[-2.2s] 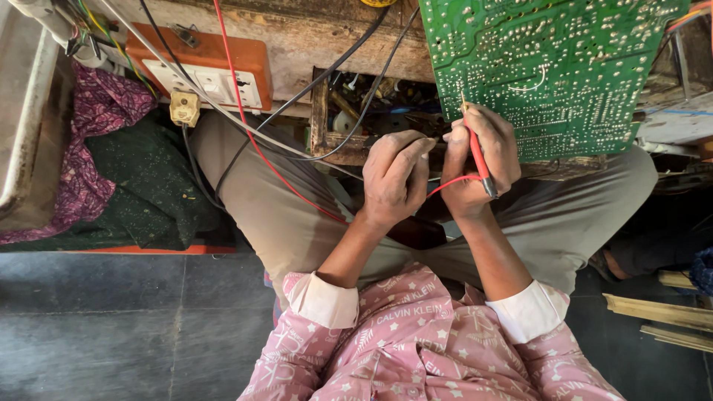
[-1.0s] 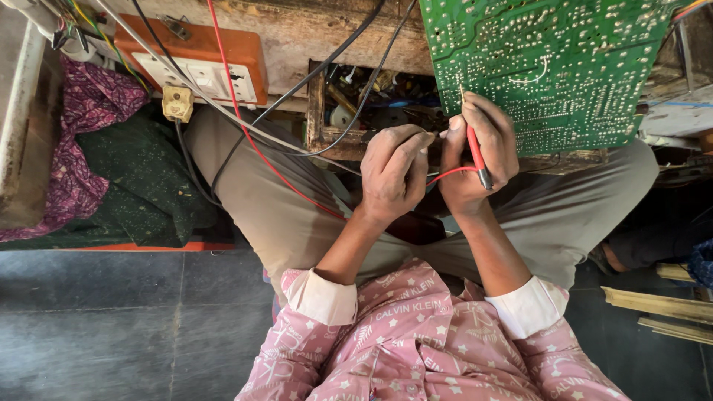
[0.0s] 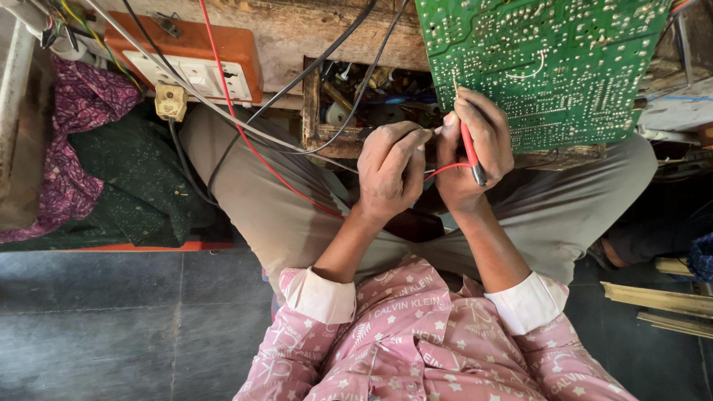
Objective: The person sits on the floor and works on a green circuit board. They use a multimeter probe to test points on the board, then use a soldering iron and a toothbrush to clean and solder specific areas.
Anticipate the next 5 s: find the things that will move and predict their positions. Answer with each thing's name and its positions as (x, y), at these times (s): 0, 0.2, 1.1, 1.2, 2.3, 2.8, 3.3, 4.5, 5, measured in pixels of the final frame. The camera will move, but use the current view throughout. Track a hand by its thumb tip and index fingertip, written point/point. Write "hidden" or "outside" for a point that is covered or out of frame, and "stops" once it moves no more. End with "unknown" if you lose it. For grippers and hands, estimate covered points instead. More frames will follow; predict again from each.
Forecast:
red multimeter probe: (469, 145) (469, 146) (478, 155) (483, 155) (484, 149) (494, 156) stops
right hand: (454, 110)/(461, 98) (453, 113)/(461, 100) (462, 120)/(469, 114) (467, 118)/(474, 112) (473, 113)/(478, 107) (483, 118)/(489, 114) stops

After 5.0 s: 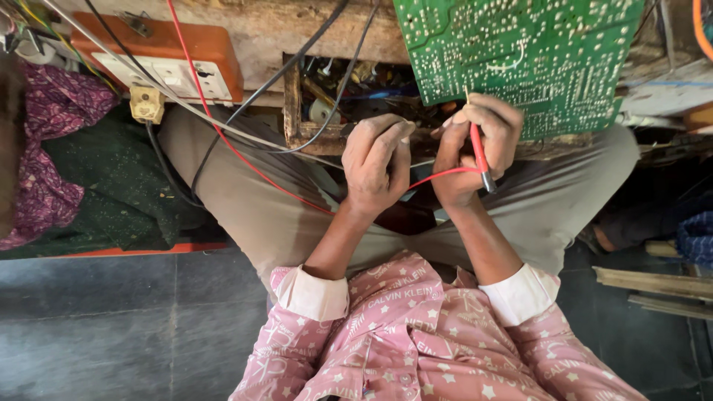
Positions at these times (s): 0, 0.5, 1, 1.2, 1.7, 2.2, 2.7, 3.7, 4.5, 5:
red multimeter probe: (479, 148) (476, 148) (469, 148) (462, 145) (463, 144) (465, 142) (467, 141) (465, 141) (465, 140) (461, 146)
right hand: (468, 110)/(467, 106) (465, 112)/(465, 109) (456, 113)/(459, 106) (447, 110)/(449, 104) (449, 110)/(451, 100) (453, 106)/(452, 98) (454, 107)/(456, 96) (453, 109)/(454, 98) (451, 108)/(454, 99) (445, 112)/(448, 105)

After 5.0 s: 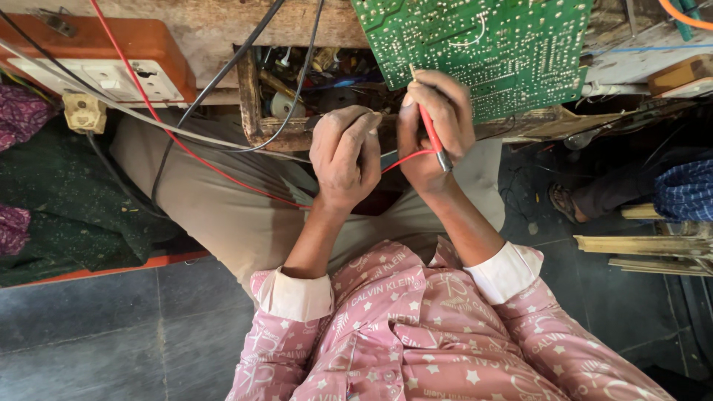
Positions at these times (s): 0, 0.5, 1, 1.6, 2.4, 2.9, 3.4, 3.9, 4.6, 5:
red multimeter probe: (430, 128) (419, 136) (417, 138) (461, 200) (467, 218) (486, 242) stops
left hand: (368, 128)/(374, 115) (367, 129)/(374, 114) (370, 129)/(375, 116) (404, 153)/(413, 142) (424, 180)/(433, 167) (388, 142)/(392, 131) stops
right hand: (411, 95)/(413, 86) (400, 106)/(400, 96) (397, 109)/(397, 101) (441, 174)/(444, 163) (470, 204)/(467, 191) (495, 230)/(492, 216) stops

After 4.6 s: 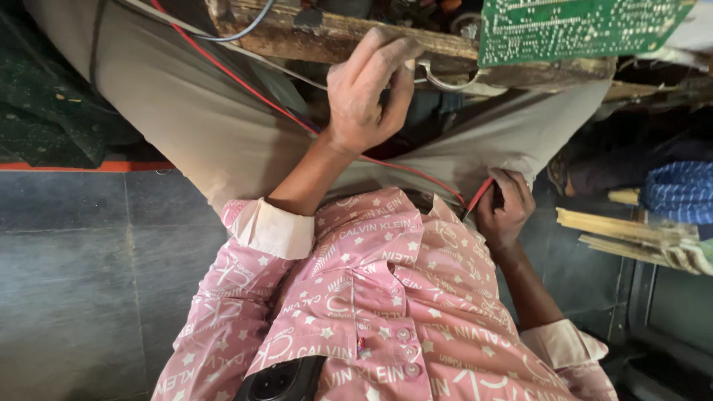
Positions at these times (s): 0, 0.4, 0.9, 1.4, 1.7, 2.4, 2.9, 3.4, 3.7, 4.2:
left hand: (404, 58)/(414, 41) (407, 61)/(416, 43) (408, 61)/(416, 42) (408, 61)/(416, 42) (408, 62)/(418, 42) (409, 59)/(417, 41) (392, 53)/(397, 29) outside outside outside

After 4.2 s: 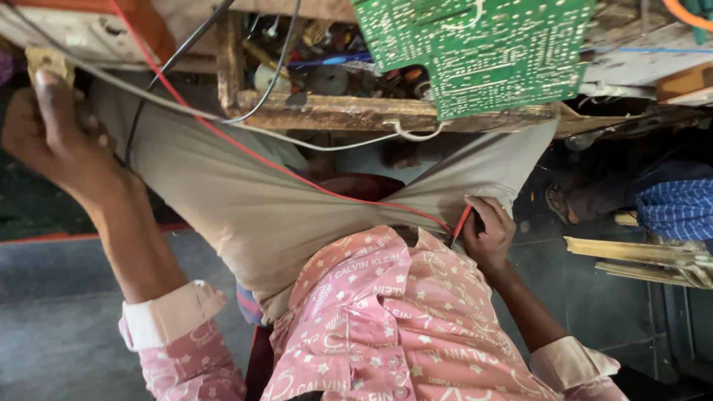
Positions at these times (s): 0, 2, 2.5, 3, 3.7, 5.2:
yellowish electrical plug: (50, 66) (320, 190) stops
blue toothbrush: (332, 60) (332, 60) (332, 60) (341, 65) (353, 72) (292, 169)
black-handled soldering iron: hidden hidden hidden hidden (686, 134) outside
left hand: (27, 53)/(67, 94) (351, 125)/(351, 105) (369, 87)/(340, 81) (367, 86)/(334, 82) (351, 84)/(336, 54) (278, 194)/(284, 178)
right hand: (472, 211)/(468, 196) outside unknown

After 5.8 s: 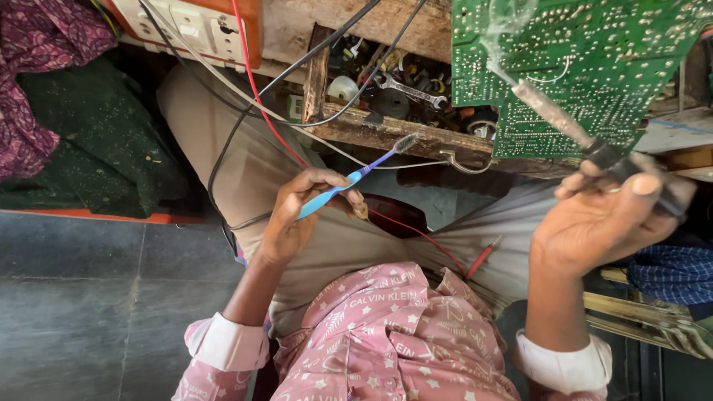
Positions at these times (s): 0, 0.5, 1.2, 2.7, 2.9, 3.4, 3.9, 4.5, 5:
blue toothbrush: (356, 176) (366, 165) (366, 164) (455, 51) (462, 56) (459, 47) (471, 61) (451, 48) (462, 48)
black-handled soldering iron: (588, 143) (566, 145) (558, 153) (553, 140) (549, 142) (546, 143) (544, 147) (628, 188) (661, 173)
left hand: (291, 197)/(344, 184) (344, 203)/(349, 190) (345, 202)/(352, 189) (420, 74)/(404, 69) (416, 74)/(412, 58) (417, 60)/(402, 54) (412, 83)/(403, 75) (394, 75)/(375, 87) (406, 71)/(393, 69)
right hand: (650, 179)/(640, 170) (609, 182)/(603, 168) (583, 196)/(601, 175) (594, 175)/(591, 157) (586, 176)/(583, 158) (584, 178)/(579, 161) (581, 181)/(577, 164) (678, 215)/(654, 204) (680, 193)/(675, 175)

